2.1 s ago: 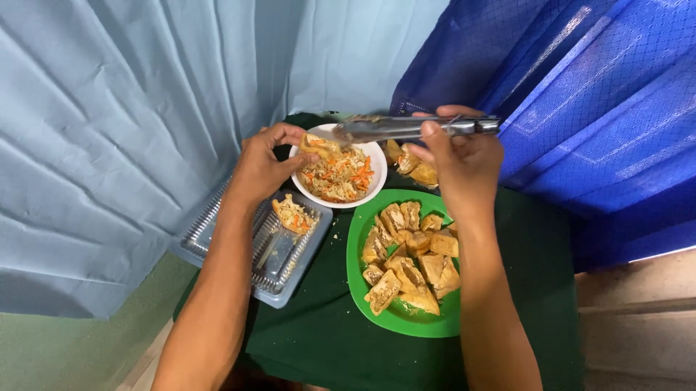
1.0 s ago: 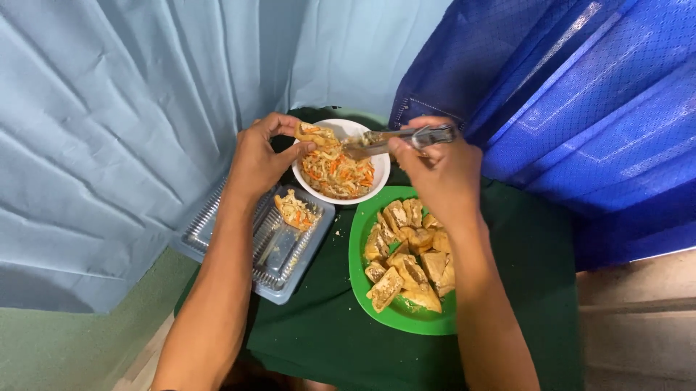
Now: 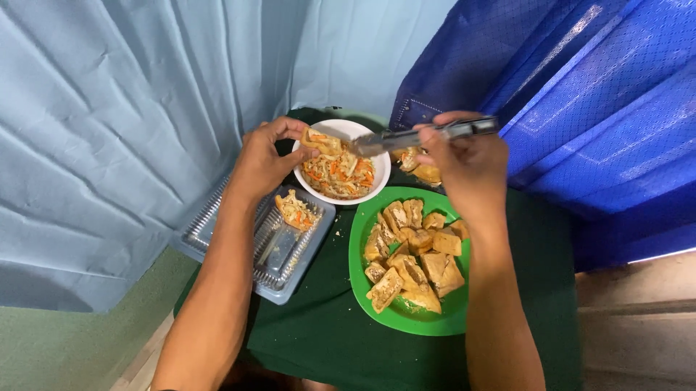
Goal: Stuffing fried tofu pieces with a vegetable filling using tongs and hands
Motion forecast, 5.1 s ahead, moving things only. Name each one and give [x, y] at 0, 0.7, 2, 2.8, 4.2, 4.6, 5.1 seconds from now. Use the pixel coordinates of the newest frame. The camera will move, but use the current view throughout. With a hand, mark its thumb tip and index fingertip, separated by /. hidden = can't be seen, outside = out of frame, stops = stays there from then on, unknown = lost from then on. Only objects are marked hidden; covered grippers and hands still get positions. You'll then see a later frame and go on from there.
metal tongs: [422, 136] [398, 138] [414, 139] [420, 134] [417, 130] [400, 136] [409, 129]
right hand: [426, 132]/[434, 123] [404, 134]/[414, 126] [419, 131]/[427, 125] [433, 129]/[440, 123] [433, 123]/[443, 116] [415, 129]/[422, 125] [432, 121]/[438, 117]

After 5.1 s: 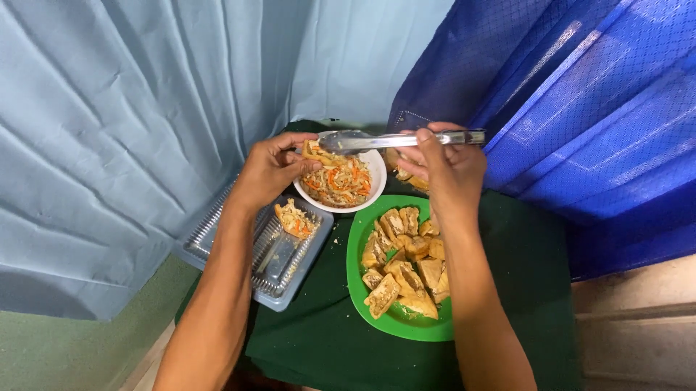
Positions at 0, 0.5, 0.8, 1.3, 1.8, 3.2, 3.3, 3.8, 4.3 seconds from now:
metal tongs: [401, 139] [409, 141] [411, 136] [389, 142] [425, 147] [386, 155] [388, 155] [364, 181] [386, 161]
fried tofu piece: [319, 153] [317, 150] [320, 150] [312, 151] [317, 145] [312, 139] stops
left hand: [317, 168]/[314, 138] [315, 165]/[312, 139] [315, 167]/[312, 138] [321, 167]/[316, 139] [314, 162]/[307, 135] [313, 153]/[301, 134] stops
right hand: [423, 132]/[428, 127] [426, 131]/[433, 128] [438, 128]/[442, 126] [416, 131]/[415, 138] [444, 138]/[453, 138] [389, 152]/[406, 144] [394, 153]/[409, 144] [365, 190]/[378, 172] [388, 161]/[402, 151]

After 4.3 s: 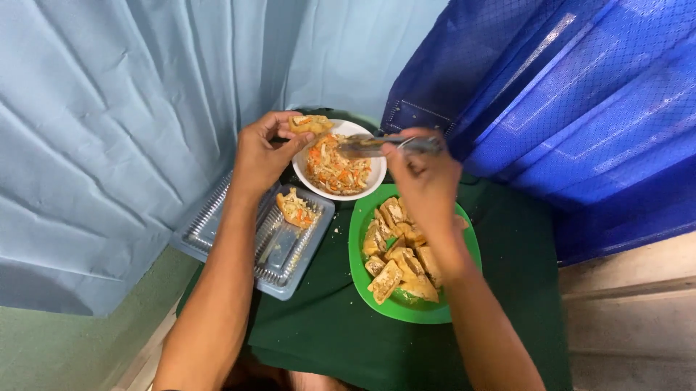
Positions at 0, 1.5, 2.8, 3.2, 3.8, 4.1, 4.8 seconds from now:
metal tongs: [385, 146] [389, 137] [372, 155] [403, 156] [410, 150] [403, 152] [394, 159]
fried tofu piece: [310, 125] [307, 123] [312, 129] [311, 130] [317, 138] [319, 145] [317, 146]
left hand: [311, 138]/[299, 118] [310, 136]/[297, 116] [312, 143]/[300, 120] [312, 144]/[302, 122] [310, 151]/[307, 129] [314, 157]/[314, 133] [319, 157]/[320, 133]
right hand: [388, 145]/[401, 136] [388, 136]/[404, 123] [375, 159]/[395, 150] [408, 155]/[419, 152] [427, 149]/[439, 147] [421, 153]/[434, 150] [409, 159]/[423, 153]

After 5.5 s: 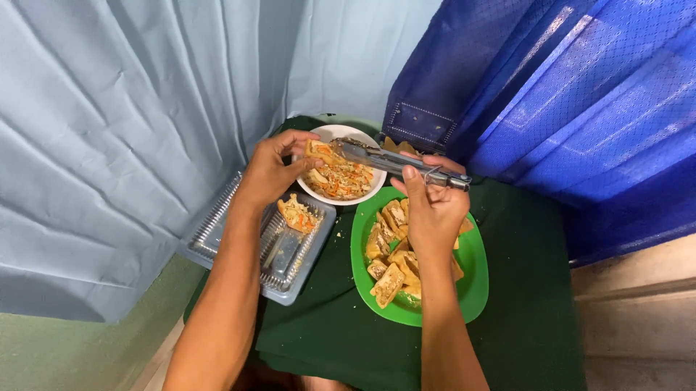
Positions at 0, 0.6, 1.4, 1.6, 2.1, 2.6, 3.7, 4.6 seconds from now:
metal tongs: [397, 164] [395, 165] [400, 165] [425, 161] [375, 159] [390, 144] [378, 159] [401, 174]
fried tofu piece: [321, 152] [318, 154] [321, 154] [313, 144] [307, 138] [306, 135] [307, 134] [312, 145]
left hand: [321, 165]/[319, 140] [324, 168]/[323, 140] [326, 170]/[325, 143] [314, 159]/[308, 132] [312, 148]/[300, 128] [310, 146]/[298, 127] [308, 145]/[296, 124] [313, 154]/[304, 132]
right hand: [409, 167]/[425, 160] [421, 163]/[425, 165] [427, 161]/[430, 166] [450, 161]/[456, 164] [388, 142]/[397, 149] [394, 140]/[412, 132] [376, 162]/[388, 150] [410, 175]/[420, 168]

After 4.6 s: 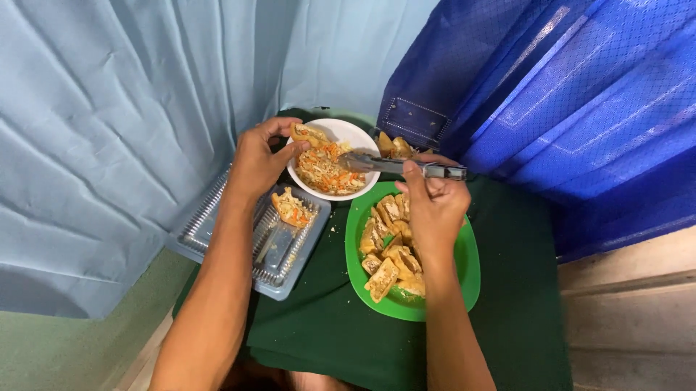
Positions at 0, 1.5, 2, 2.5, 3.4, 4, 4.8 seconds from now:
metal tongs: [399, 166] [414, 155] [403, 160] [397, 159] [404, 149] [400, 134] [414, 135]
left hand: [310, 146]/[301, 123] [312, 148]/[306, 127] [310, 149]/[304, 127] [309, 149]/[305, 127] [316, 156]/[314, 132] [317, 156]/[314, 129] [314, 152]/[307, 126]
right hand: [408, 167]/[419, 161] [433, 155]/[446, 155] [412, 160]/[414, 157] [407, 160]/[417, 153] [428, 149]/[436, 145] [432, 132]/[430, 133] [444, 131]/[443, 130]

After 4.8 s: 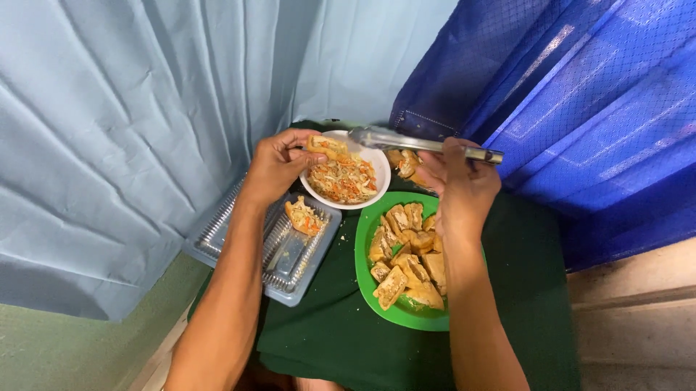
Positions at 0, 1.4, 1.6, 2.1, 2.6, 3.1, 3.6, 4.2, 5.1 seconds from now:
metal tongs: [425, 146] [386, 165] [379, 161] [382, 140] [388, 138] [412, 137] [403, 135] [393, 147] [400, 155]
fried tofu piece: [327, 148] [314, 133] stops
left hand: [325, 160]/[319, 135] [319, 144]/[306, 124] stops
right hand: [455, 142]/[453, 142] [397, 149]/[409, 160] [386, 148]/[396, 151] [388, 132]/[396, 127] [382, 139]/[391, 131] [422, 135]/[435, 127] [410, 127]/[422, 127] [396, 142]/[405, 141] [409, 149]/[420, 145]

